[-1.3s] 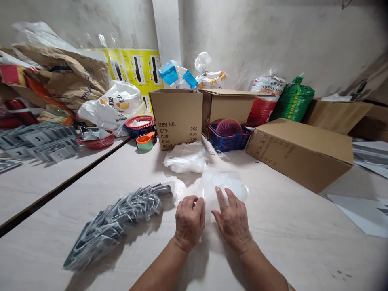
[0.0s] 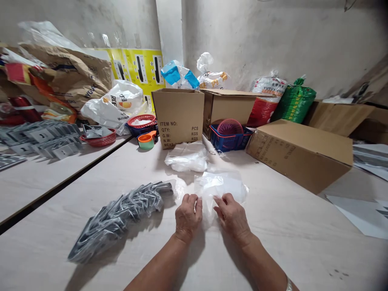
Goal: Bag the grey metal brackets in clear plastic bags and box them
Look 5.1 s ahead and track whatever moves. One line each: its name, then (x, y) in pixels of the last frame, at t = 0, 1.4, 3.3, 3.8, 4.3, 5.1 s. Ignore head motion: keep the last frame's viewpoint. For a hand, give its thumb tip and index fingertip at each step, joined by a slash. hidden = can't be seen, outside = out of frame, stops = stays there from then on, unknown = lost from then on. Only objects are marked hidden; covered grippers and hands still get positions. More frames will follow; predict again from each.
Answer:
right hand: (220, 206)/(214, 196) (216, 205)/(210, 197) (219, 206)/(215, 212) (219, 208)/(215, 213) (219, 207)/(216, 213) (217, 207)/(210, 202)

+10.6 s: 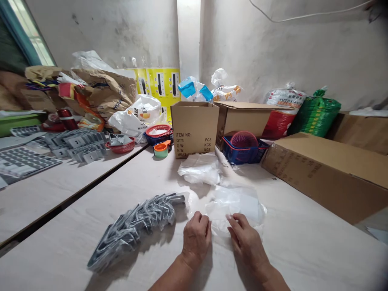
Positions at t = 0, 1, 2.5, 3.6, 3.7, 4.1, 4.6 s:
clear plastic bag: (222, 217) (224, 220) (226, 215) (222, 212) stops
left hand: (206, 221)/(209, 227) (208, 221)/(210, 226) (218, 236)/(219, 224) (215, 227)/(213, 216) (215, 227)/(212, 215) (211, 223)/(208, 212) (214, 225)/(210, 210)

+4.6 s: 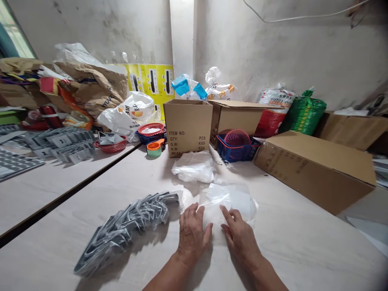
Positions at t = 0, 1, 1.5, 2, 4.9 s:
left hand: (207, 223)/(204, 208) (204, 218)/(206, 220) (204, 218)/(205, 221) (204, 218)/(205, 222) (59, 191)/(73, 183)
right hand: (228, 223)/(222, 206) (230, 218)/(226, 212) (230, 218)/(227, 211) (230, 221)/(226, 214) (216, 229)/(214, 218)

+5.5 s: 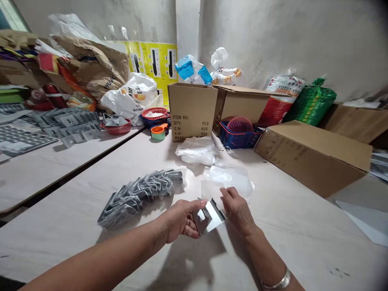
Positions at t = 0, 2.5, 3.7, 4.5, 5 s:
clear plastic bag: (217, 188) (212, 201) (212, 201) (208, 206) (209, 208)
grey metal bracket: (209, 217) (215, 201) (215, 202) (210, 207) (209, 208)
left hand: (206, 200)/(208, 214) (202, 197)/(202, 209) (204, 197)/(199, 204) (196, 203)/(196, 208) (203, 205)/(207, 204)
right hand: (225, 197)/(220, 189) (221, 197)/(219, 204) (223, 195)/(220, 204) (215, 200)/(216, 211) (214, 211)/(211, 214)

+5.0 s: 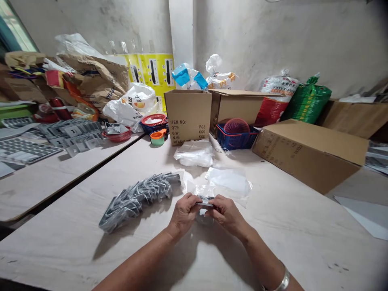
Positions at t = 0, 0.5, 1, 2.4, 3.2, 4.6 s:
clear plastic bag: (205, 208) (199, 201) (205, 203) (213, 206) (204, 209) (204, 204)
grey metal bracket: (205, 208) (198, 201) (205, 204) (213, 207) (204, 210) (204, 205)
left hand: (199, 205)/(204, 204) (194, 195)/(198, 196) (199, 199)/(204, 199) (200, 198)/(199, 204) (207, 221)/(208, 211) (200, 210)/(206, 204)
right hand: (210, 210)/(207, 214) (215, 203)/(218, 207) (212, 202)/(217, 207) (225, 196)/(230, 208) (216, 214)/(214, 211) (211, 210)/(205, 211)

